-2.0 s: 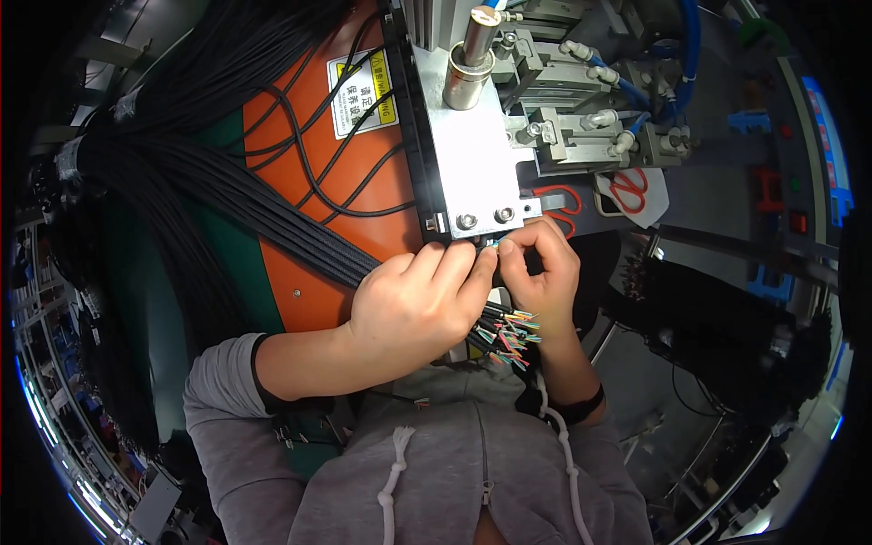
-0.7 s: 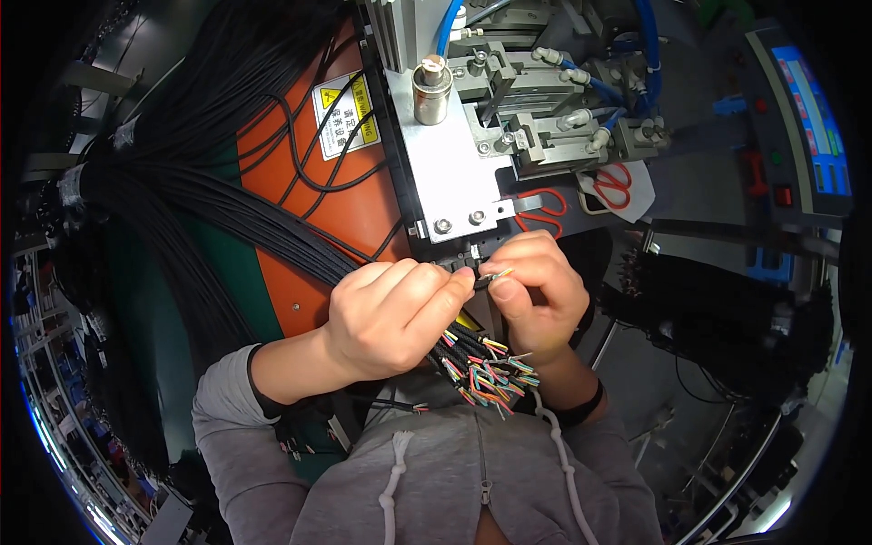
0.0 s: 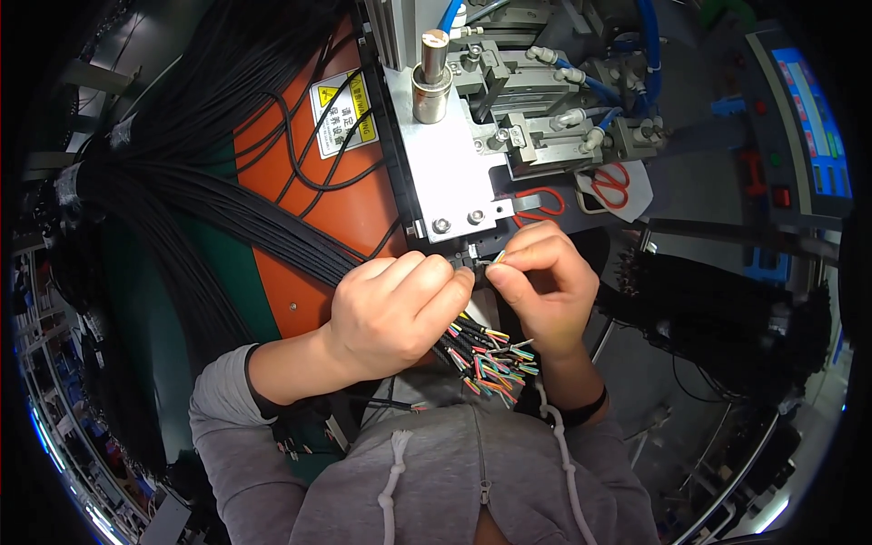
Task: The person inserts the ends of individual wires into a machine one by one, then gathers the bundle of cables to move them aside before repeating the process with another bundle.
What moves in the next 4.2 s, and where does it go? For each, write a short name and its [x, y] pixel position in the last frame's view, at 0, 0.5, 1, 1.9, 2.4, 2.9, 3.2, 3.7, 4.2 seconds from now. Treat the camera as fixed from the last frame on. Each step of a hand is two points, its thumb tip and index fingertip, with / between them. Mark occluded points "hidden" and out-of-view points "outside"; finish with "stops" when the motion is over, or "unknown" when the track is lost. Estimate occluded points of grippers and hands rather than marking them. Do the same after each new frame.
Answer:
left hand: [455, 306]/[460, 273] [450, 297]/[457, 271] [447, 301]/[458, 270] [447, 291]/[459, 259] [443, 278]/[453, 257] [426, 284]/[431, 266] [464, 296]/[478, 270] [454, 301]/[458, 269] [451, 297]/[461, 271]
right hand: [481, 275]/[502, 266] [479, 269]/[503, 270] [484, 267]/[506, 268] [489, 248]/[497, 250] [485, 250]/[492, 251] [486, 294]/[485, 279] [487, 312]/[495, 283] [474, 286]/[494, 265] [488, 288]/[508, 276]

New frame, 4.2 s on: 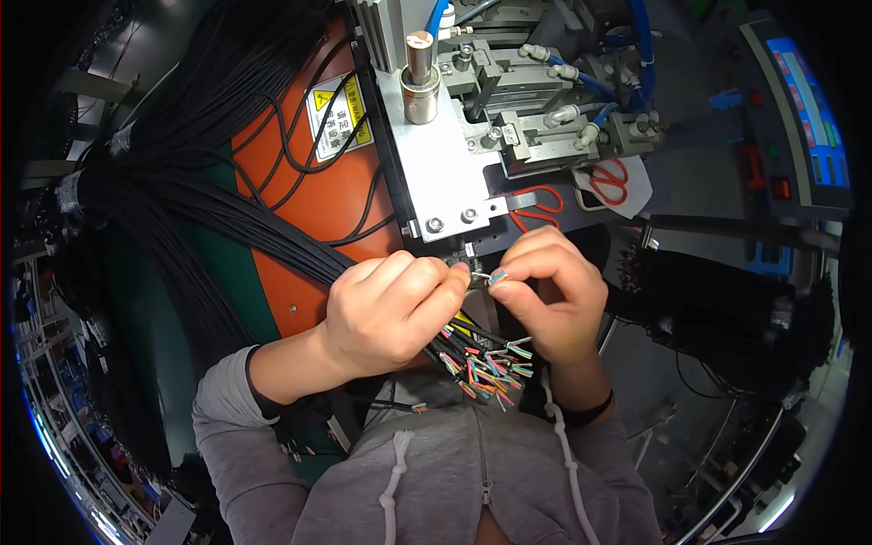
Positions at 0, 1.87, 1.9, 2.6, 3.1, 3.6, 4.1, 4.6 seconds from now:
left hand: [448, 297]/[457, 271] [442, 288]/[468, 257] [442, 288]/[468, 257] [427, 284]/[437, 263] [460, 297]/[461, 273] [448, 300]/[451, 275] [445, 302]/[470, 269] [443, 292]/[467, 255]
right hand: [485, 287]/[504, 276] [486, 247]/[492, 250] [485, 250]/[491, 252] [477, 246]/[485, 244] [490, 292]/[505, 266] [477, 275]/[493, 268] [490, 268]/[501, 267] [485, 247]/[491, 249]

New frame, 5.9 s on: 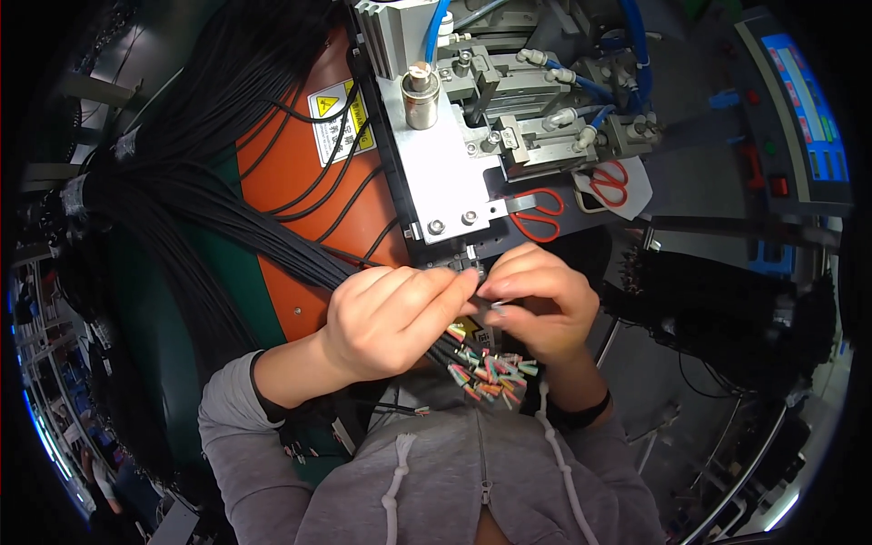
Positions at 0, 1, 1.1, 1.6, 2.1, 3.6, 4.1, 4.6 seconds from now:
bundle of black cables with colored wire ends: [238, 225] [243, 225] [242, 225] [244, 229] [206, 205] [102, 255] [140, 235] [121, 234]
left hand: [458, 305]/[462, 283] [448, 301]/[469, 271] [446, 299]/[471, 269] [449, 290]/[466, 259] [447, 291]/[441, 290] unknown
right hand: [485, 305]/[492, 282] [493, 271]/[504, 266] [494, 257]/[503, 258] [491, 249]/[495, 248] [516, 232]/[519, 238] [350, 355]/[357, 345] [347, 358]/[354, 348] [356, 359]/[361, 348]

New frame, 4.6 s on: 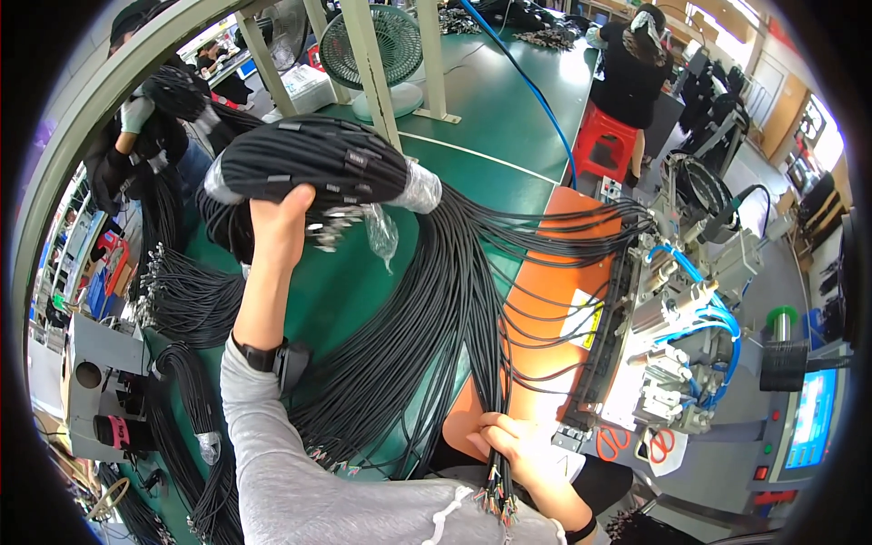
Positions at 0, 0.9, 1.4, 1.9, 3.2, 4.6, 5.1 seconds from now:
bundle of black cables with colored wire ends: [461, 245] [484, 298] [518, 338] [531, 346] [513, 339] [500, 333] [516, 335]
left hand: [304, 189]/[287, 144] [526, 426]/[576, 397] [557, 448]/[576, 443] [574, 457]/[584, 443] [564, 448]/[578, 443] [558, 437]/[568, 431] [564, 450]/[566, 440]
right hand: [476, 442]/[488, 438] [528, 438]/[546, 426] [582, 473]/[597, 464] [590, 457]/[603, 450] [583, 454]/[597, 452] [584, 432]/[587, 433] [576, 477]/[589, 470]

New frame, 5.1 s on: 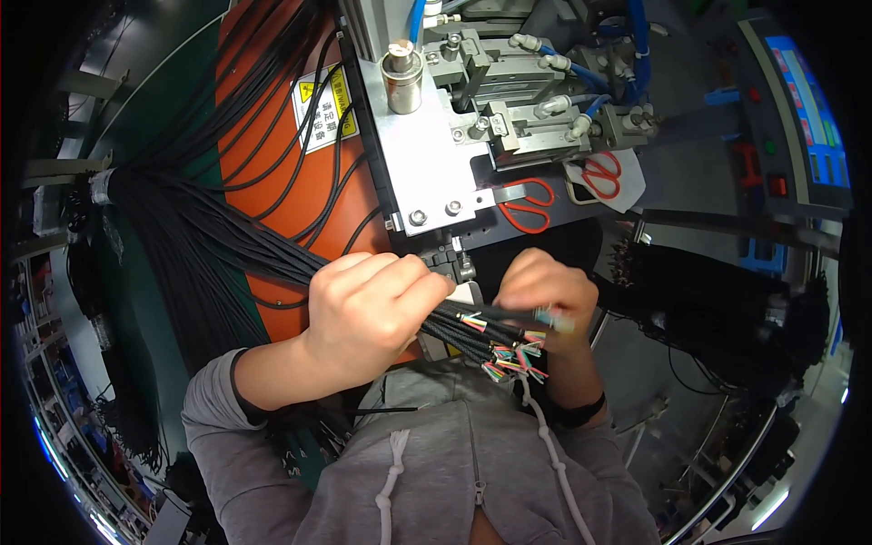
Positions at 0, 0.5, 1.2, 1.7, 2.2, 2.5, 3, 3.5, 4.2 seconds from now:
left hand: [439, 296]/[428, 283] [446, 294]/[445, 269] [432, 306]/[445, 266] [443, 283]/[444, 265] [437, 292]/[438, 273] [429, 285]/[434, 273] [432, 289]/[450, 263] [428, 286]/[437, 257] [418, 277]/[430, 256]
right hand: [491, 317]/[501, 300] [455, 284]/[482, 261] [480, 267]/[481, 249] [466, 284]/[482, 264] [469, 284]/[489, 269] [467, 274]/[485, 274] [483, 280]/[494, 270] [474, 245]/[481, 245] [464, 235]/[472, 237]

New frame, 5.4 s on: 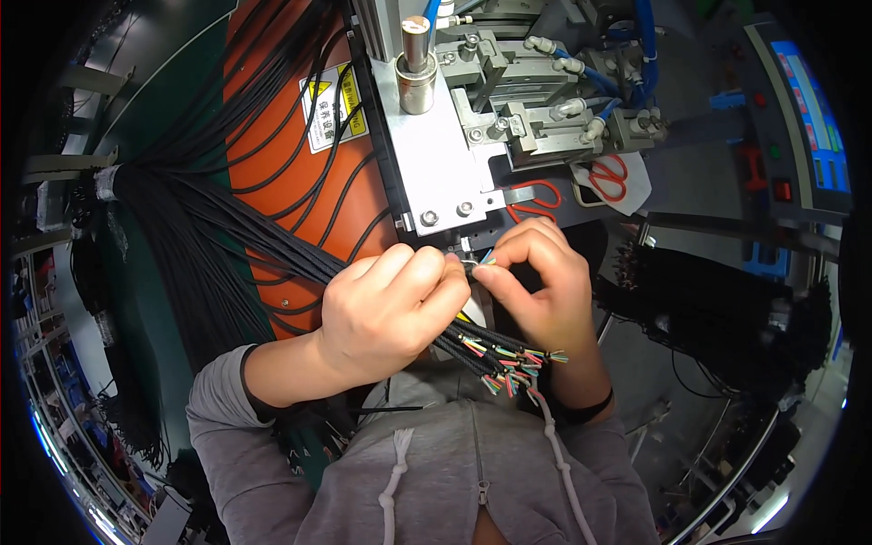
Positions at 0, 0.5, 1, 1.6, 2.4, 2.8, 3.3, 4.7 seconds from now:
left hand: [443, 291]/[452, 262] [442, 286]/[459, 255] [440, 274]/[449, 250] [429, 287]/[437, 267] [460, 297]/[453, 278] [446, 299]/[461, 266] [443, 291]/[468, 251] [447, 280]/[444, 256]
right hand: [484, 269]/[498, 260] [482, 247]/[491, 244] [476, 238]/[483, 238] [515, 329]/[512, 316] [471, 273]/[490, 266] [488, 278]/[499, 271] [484, 245]/[491, 245] [467, 266]/[496, 245]

